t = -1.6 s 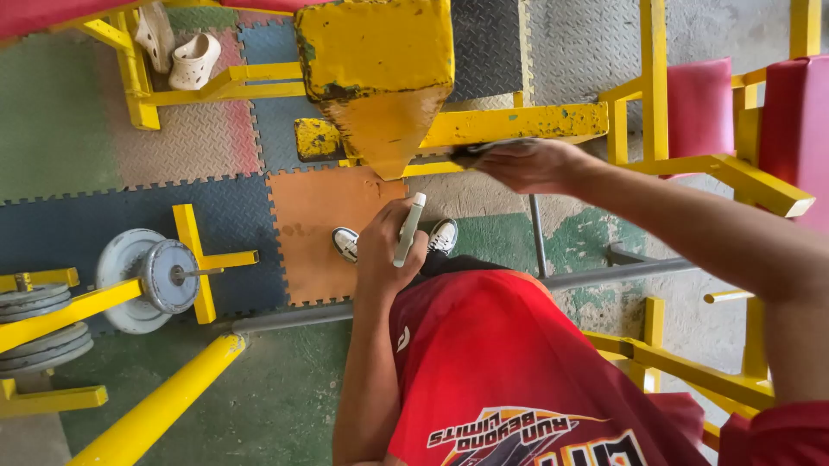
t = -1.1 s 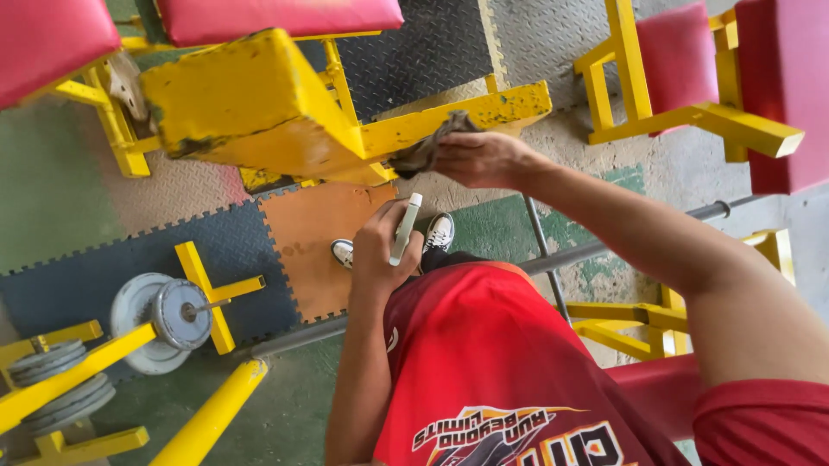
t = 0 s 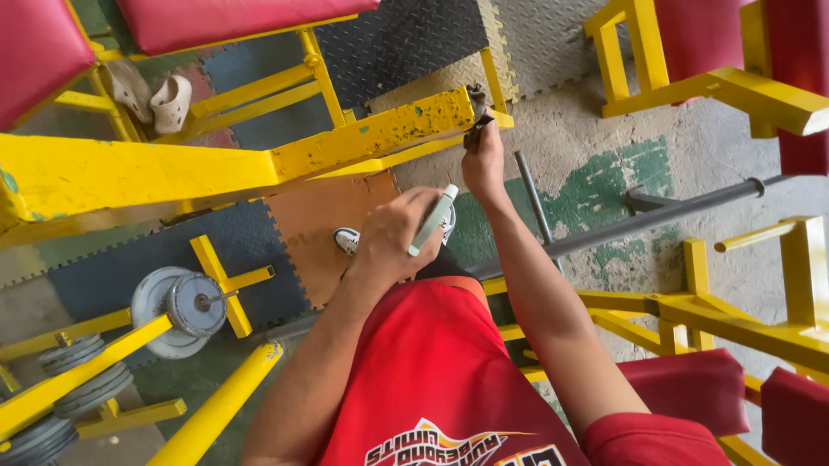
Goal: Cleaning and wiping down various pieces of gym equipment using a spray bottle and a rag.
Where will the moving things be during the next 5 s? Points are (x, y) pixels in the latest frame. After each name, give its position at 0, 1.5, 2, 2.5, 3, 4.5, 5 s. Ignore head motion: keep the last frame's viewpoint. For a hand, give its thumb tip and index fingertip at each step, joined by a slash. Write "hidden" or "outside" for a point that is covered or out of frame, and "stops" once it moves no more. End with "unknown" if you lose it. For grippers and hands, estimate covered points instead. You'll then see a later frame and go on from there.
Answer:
pale green spray bottle: (431, 221) (397, 221) (347, 239) (288, 266) (208, 296) (181, 306) (166, 312)
dark gray rag: (477, 119) (447, 145) (482, 133) (387, 173) (229, 212) (313, 197) (255, 211)
left hand: (438, 230)/(444, 195) (402, 223)/(396, 197) (344, 243)/(343, 217) (294, 268)/(288, 251) (213, 304)/(215, 277) (186, 305)/(190, 279) (168, 313)/(170, 289)
right hand: (475, 137)/(472, 114) (453, 150)/(452, 140) (484, 115)/(476, 115) (402, 187)/(399, 175) (234, 225)/(259, 201) (325, 198)/(332, 186) (267, 215)/(275, 213)

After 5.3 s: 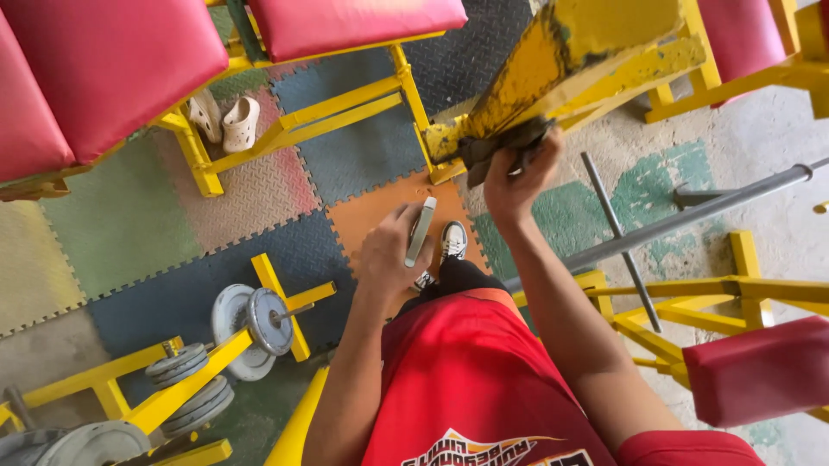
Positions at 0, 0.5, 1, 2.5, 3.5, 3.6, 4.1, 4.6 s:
pale green spray bottle: (420, 233) (447, 197) (452, 195) (506, 271) (676, 423) (689, 415) (776, 379) (784, 377)
dark gray rag: (500, 145) (472, 163) (492, 160) (561, 367) (604, 459) (614, 455) (671, 426) (693, 418)
left hand: (428, 235)/(423, 204) (451, 201)/(452, 173) (457, 208)/(462, 172) (505, 280)/(531, 272) (670, 426)/(688, 446) (682, 418)/(698, 440) (771, 384)/(782, 399) (779, 381)/(789, 393)
right hand: (515, 145)/(536, 128) (472, 164)/(486, 155) (500, 159)/(512, 152) (562, 372)/(574, 371) (603, 463)/outside (611, 456)/(614, 465) (670, 429)/(671, 440) (693, 424)/(694, 431)

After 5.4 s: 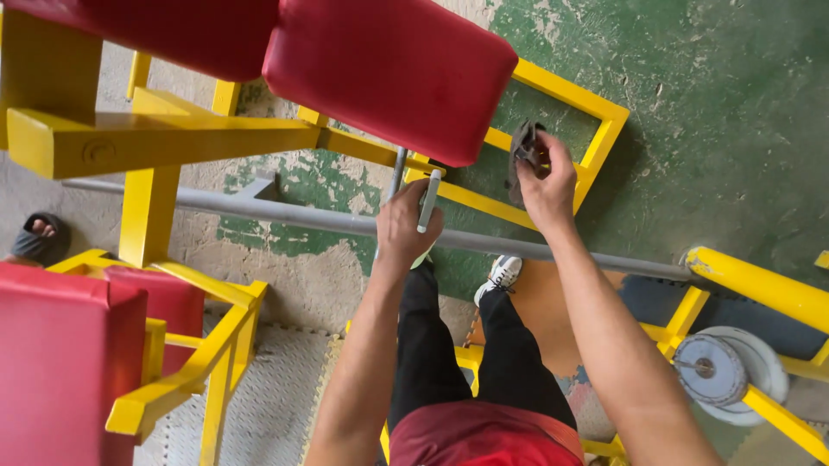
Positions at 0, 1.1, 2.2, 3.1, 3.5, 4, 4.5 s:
pale green spray bottle: (427, 205) (394, 150) (402, 146) (366, 172) (336, 185) (328, 192) (322, 197)
dark gray rag: (523, 155) (446, 60) (477, 136) (460, 107) (339, 63) outside (381, 92)
left hand: (434, 208)/(431, 178) (394, 160)/(385, 116) (397, 159)/(385, 114) (371, 172)/(369, 154) (342, 184)/(327, 144) (335, 190)/(323, 150) (330, 195)/(318, 158)
right hand: (519, 157)/(533, 135) (436, 85)/(436, 49) (472, 142)/(488, 123) (458, 117)/(455, 87) (322, 94)/(308, 69) (341, 4)/outside (379, 114)/(374, 85)

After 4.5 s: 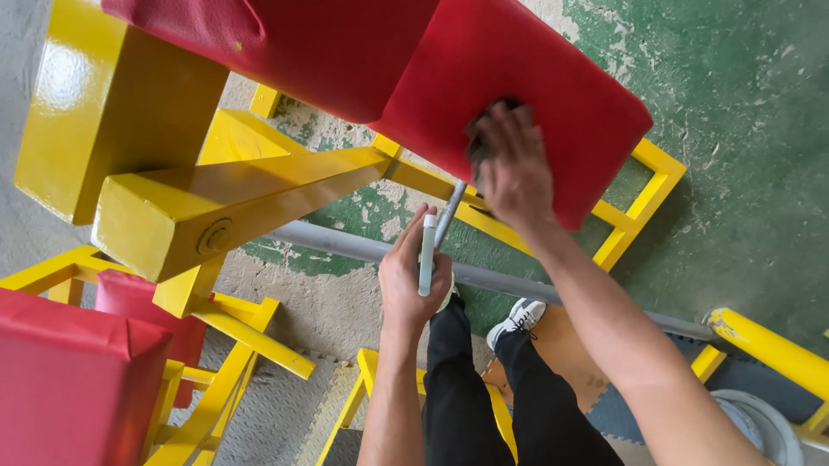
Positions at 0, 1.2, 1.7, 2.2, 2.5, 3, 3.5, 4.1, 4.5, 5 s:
pale green spray bottle: (426, 258) (430, 300) (467, 313) (495, 255) (540, 186) (580, 189) (623, 195) (748, 177) (769, 131) outside
dark gray rag: (494, 132) (485, 165) (523, 202) (527, 196) (555, 176) (551, 138) (555, 138) (554, 143) (548, 142) (500, 71)
left hand: (436, 256)/(428, 210) (438, 294)/(431, 248) (478, 312)/(472, 258) (503, 251)/(486, 207) (552, 177)/(512, 151) (585, 173)/(540, 177) (628, 181)/(569, 185) (752, 161)/(689, 170) (774, 121)/(702, 137) outside
right hand: (486, 157)/(485, 122) (478, 197)/(466, 163) (524, 215)/(521, 180) (536, 208)/(519, 181) (573, 182)/(543, 164) (583, 130)/(546, 140) (586, 133)/(546, 139) (581, 133)/(543, 143) (586, 128)/(538, 144) outside

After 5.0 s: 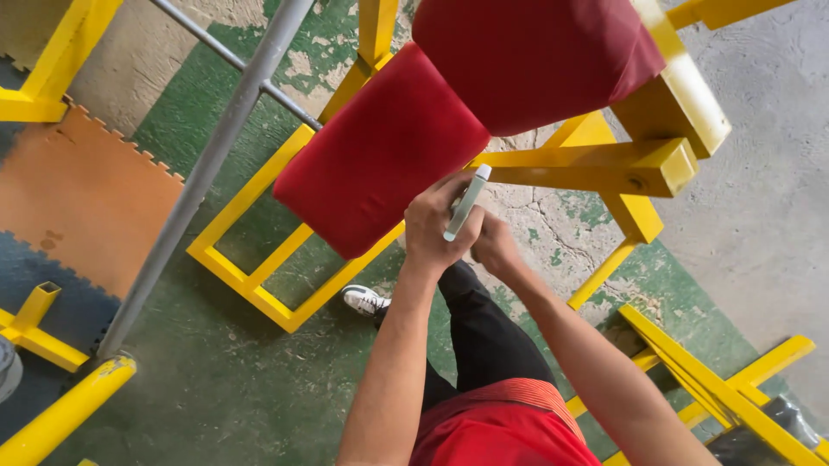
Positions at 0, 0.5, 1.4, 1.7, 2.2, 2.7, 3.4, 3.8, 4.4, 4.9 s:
pale green spray bottle: (466, 205) (458, 194) (433, 233) (444, 246) (462, 242) (494, 247) (526, 350) (562, 429) (672, 407) outside
dark gray rag: (415, 156) (550, 44) (501, 84) (411, 8) (511, 83) (499, 1) (650, 68) (687, 124) (671, 112) (661, 69)
left hand: (473, 205)/(475, 175) (465, 198)/(464, 170) (436, 232)/(436, 189) (452, 242)/(447, 199) (468, 238)/(466, 193) (500, 240)/(503, 198) (529, 341)/(535, 302) (568, 421)/(568, 387) (676, 405)/(678, 362) outside/(818, 275)
right hand: (466, 227)/(460, 225) (557, 73)/(557, 36) (516, 109)/(496, 69) (420, 67)/(402, 26) (536, 121)/(516, 92) (527, 10)/outside (656, 66)/(643, 36) (694, 134)/(694, 102) (683, 118)/(690, 70) (667, 87)/(663, 38)

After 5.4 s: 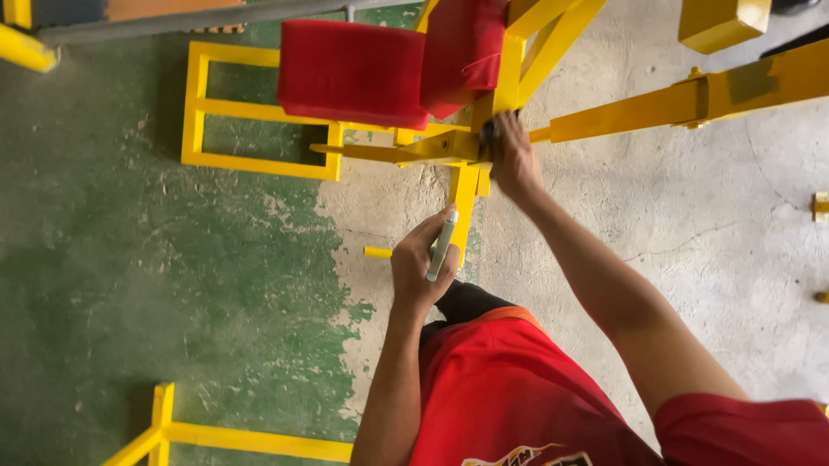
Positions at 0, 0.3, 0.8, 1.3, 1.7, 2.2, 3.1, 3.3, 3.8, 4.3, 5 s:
pale green spray bottle: (442, 246) (456, 291) (544, 341) (697, 346) (801, 266) outside outside outside outside outside hidden
dark gray rag: (492, 133) (495, 119) (556, 235) (638, 237) (675, 178) (712, 167) (718, 81) (707, 75) (750, 34) outside outside
left hand: (447, 238)/(449, 206) (459, 285)/(455, 251) (548, 337)/(549, 310) (700, 340)/(707, 307) (808, 255)/(802, 229) outside outside outside outside outside outside
right hand: (495, 140)/(500, 113) (494, 127)/(506, 96) (562, 236)/(551, 222) (646, 244)/(633, 237) (695, 181)/(668, 176) (729, 169)/(709, 175) (739, 87)/(738, 87) (720, 96)/(708, 85) (751, 97)/(736, 92) outside/(791, 1) outside

